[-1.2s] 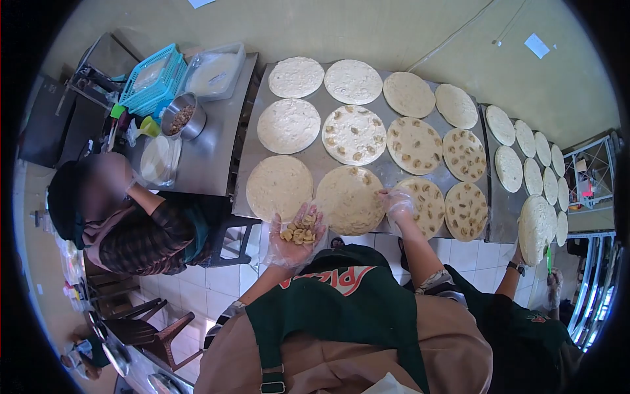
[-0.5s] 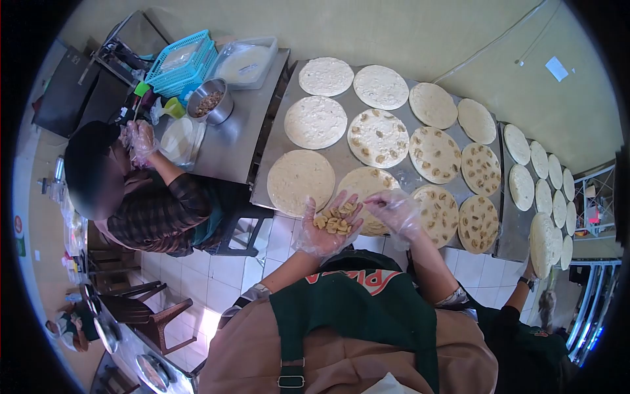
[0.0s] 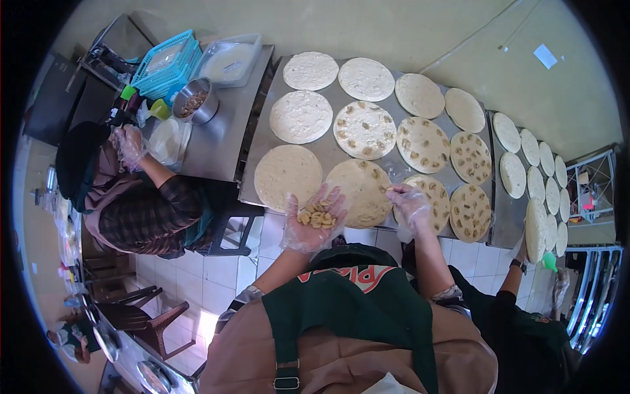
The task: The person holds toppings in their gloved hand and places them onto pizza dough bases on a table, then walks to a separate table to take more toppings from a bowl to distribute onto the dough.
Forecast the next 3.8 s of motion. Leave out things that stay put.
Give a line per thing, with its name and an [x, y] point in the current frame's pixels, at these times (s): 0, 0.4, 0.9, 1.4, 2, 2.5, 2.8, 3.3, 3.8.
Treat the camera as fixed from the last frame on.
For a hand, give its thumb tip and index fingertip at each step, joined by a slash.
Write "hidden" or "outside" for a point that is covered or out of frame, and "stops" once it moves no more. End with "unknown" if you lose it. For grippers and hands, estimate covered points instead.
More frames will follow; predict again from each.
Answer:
handful of tan topping slices: [316, 217] [317, 216] [318, 214] [319, 213] [310, 219] [302, 223] [291, 225] [295, 224] [303, 216]
right hand: [387, 195]/[388, 191] [380, 210]/[384, 208] [378, 204]/[382, 204] [319, 219]/[317, 209] [299, 235]/[298, 229] [332, 191]/[331, 194] [401, 188]/[400, 193] [368, 221]/[373, 220] [373, 202]/[371, 202]

